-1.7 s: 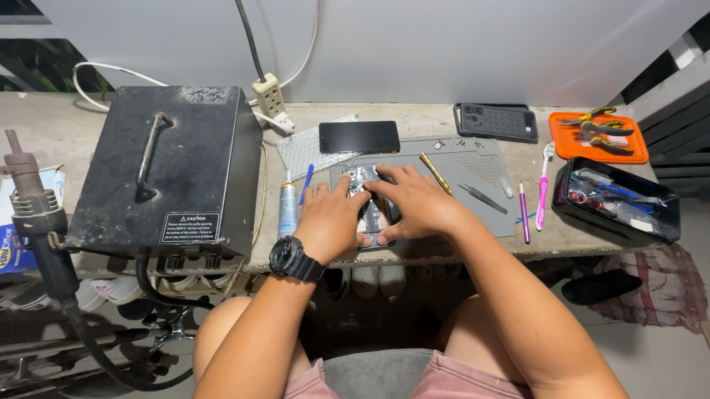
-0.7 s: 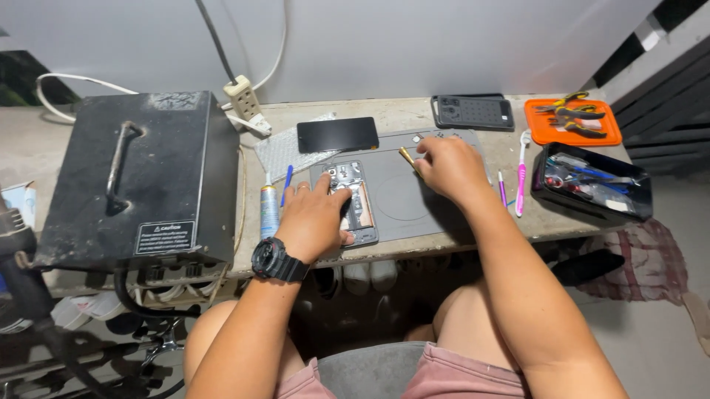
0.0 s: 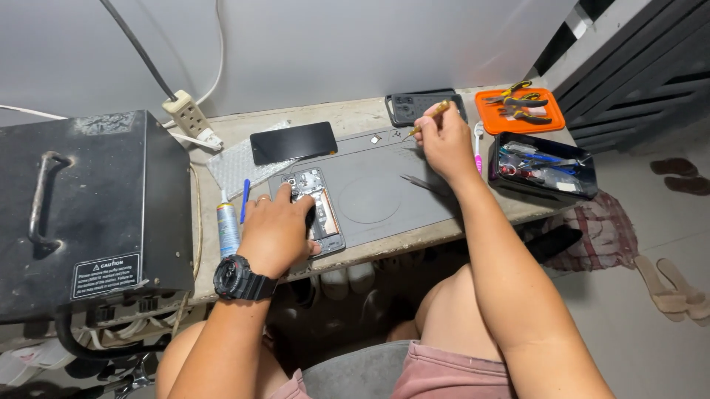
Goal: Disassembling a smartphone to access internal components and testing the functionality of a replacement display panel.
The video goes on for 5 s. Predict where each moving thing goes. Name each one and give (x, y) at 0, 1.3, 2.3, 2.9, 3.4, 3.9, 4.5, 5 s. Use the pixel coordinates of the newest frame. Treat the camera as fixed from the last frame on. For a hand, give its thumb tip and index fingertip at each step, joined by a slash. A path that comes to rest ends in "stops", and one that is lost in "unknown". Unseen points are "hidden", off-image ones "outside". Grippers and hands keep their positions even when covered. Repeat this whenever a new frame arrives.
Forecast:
gold precision screwdriver: (427, 119) (413, 117) (412, 116) (399, 113) (306, 144) (288, 156) (285, 158) (281, 156)
right hand: (426, 118)/(427, 117) (403, 124)/(406, 120) (403, 122)/(405, 119) (389, 119)/(391, 116) (299, 154)/(299, 149) (286, 169)/(282, 163) stops

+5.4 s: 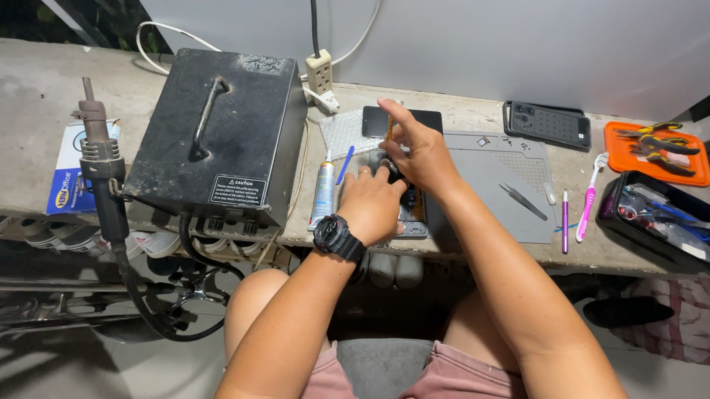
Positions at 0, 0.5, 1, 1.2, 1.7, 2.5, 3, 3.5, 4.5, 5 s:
gold precision screwdriver: (389, 130) (393, 134) (394, 131) (394, 130) (395, 128) (462, 146) (469, 165) (475, 175) stops
right hand: (386, 145)/(383, 100) (389, 129)/(384, 103) (388, 133)/(381, 103) (395, 132)/(383, 98) (392, 134)/(386, 98) (464, 148)/(466, 146) (464, 175)/(456, 164) (429, 182)/(417, 175) (416, 234)/(413, 173) (413, 239)/(412, 171)

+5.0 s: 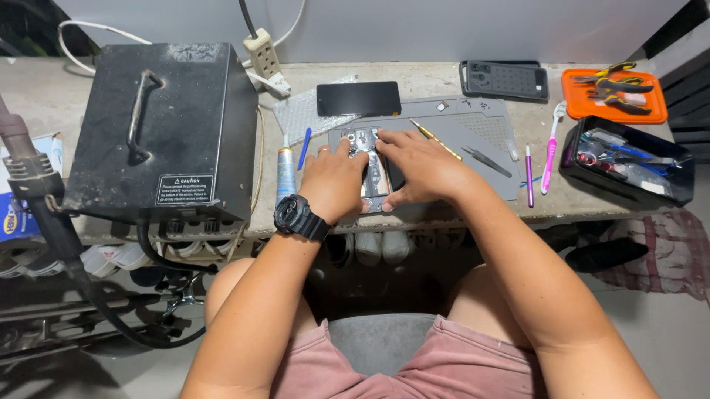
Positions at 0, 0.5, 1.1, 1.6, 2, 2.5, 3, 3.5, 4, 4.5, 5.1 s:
left hand: (365, 210)/(362, 162) (363, 209)/(360, 160) (364, 209)/(362, 161) (364, 208)/(361, 159) (364, 210)/(350, 157) (364, 210)/(350, 160) (365, 212)/(350, 162) stops
right hand: (383, 213)/(376, 144) (386, 209)/(376, 145) (385, 208)/(377, 146) (385, 208)/(378, 146) (386, 208)/(377, 144) (386, 208)/(383, 158) stops

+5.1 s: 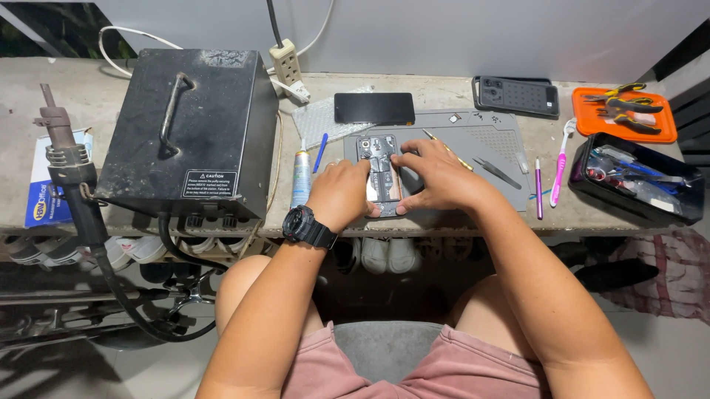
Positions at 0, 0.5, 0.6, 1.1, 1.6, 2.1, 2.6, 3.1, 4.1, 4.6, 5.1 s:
smartphone with back cover removed: (380, 176) (381, 176) (381, 176) (381, 176) (382, 177) (381, 176) (381, 177) (380, 176) (378, 172) (391, 154) (403, 146)
left hand: (374, 216)/(363, 172) (375, 215)/(363, 174) (374, 214)/(363, 173) (374, 214)/(364, 173) (375, 214)/(364, 173) (377, 217)/(365, 177) (377, 217)/(365, 175) (378, 215)/(365, 175) (365, 174)/(351, 172) (395, 168)/(388, 178) (428, 152)/(413, 141)
right hand: (396, 216)/(395, 166) (396, 216)/(394, 167) (396, 216)/(394, 167) (398, 216)/(391, 165) (392, 213)/(393, 162) (401, 194)/(400, 182) (401, 188)/(397, 178) (406, 173)/(403, 171) (368, 214)/(378, 168) (390, 199)/(394, 157) (420, 180)/(416, 151)

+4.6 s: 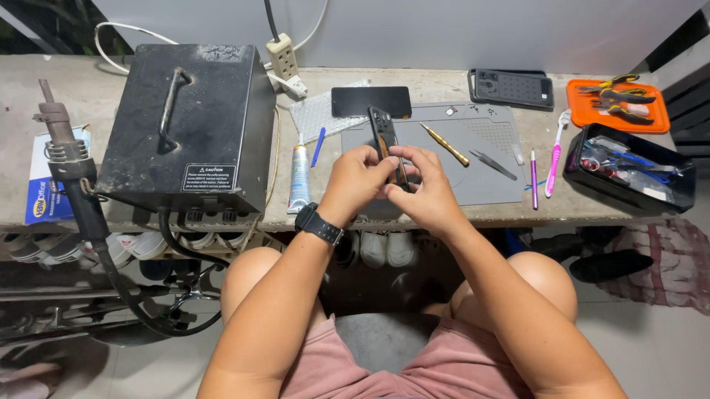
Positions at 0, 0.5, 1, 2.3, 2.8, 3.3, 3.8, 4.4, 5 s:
smartphone with back cover removed: (387, 147) (400, 139) (378, 135) (379, 143) (383, 142) (371, 145) stops
left hand: (392, 161)/(385, 171) (424, 144)/(409, 134) (399, 135)/(372, 128) (403, 137)/(373, 132) (407, 140)/(376, 134) (393, 140)/(361, 134) (395, 140)/(361, 137) (398, 146)/(359, 135) (389, 143)/(355, 142)
right hand: (387, 192)/(390, 150) (416, 172)/(412, 143) (401, 161)/(410, 136) (405, 158)/(408, 144) (410, 158)/(412, 143) (398, 157)/(400, 142) (399, 158)/(401, 145) (402, 159)/(404, 148) (393, 163)/(397, 149)

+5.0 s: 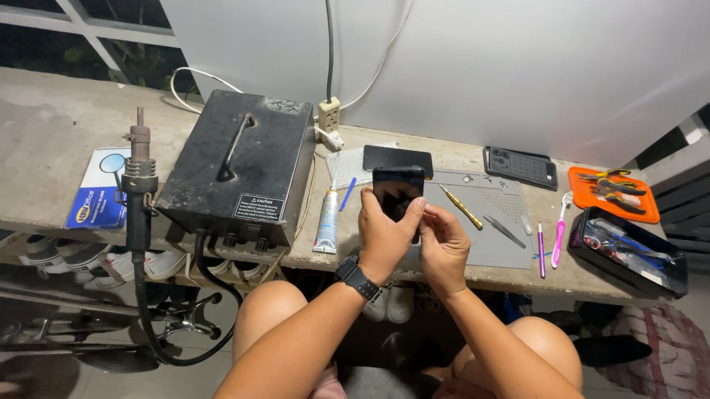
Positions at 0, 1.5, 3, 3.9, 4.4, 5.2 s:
left hand: (421, 199)/(388, 195) (392, 179)/(392, 193) (422, 196)/(400, 196) (413, 192)/(395, 194) stops

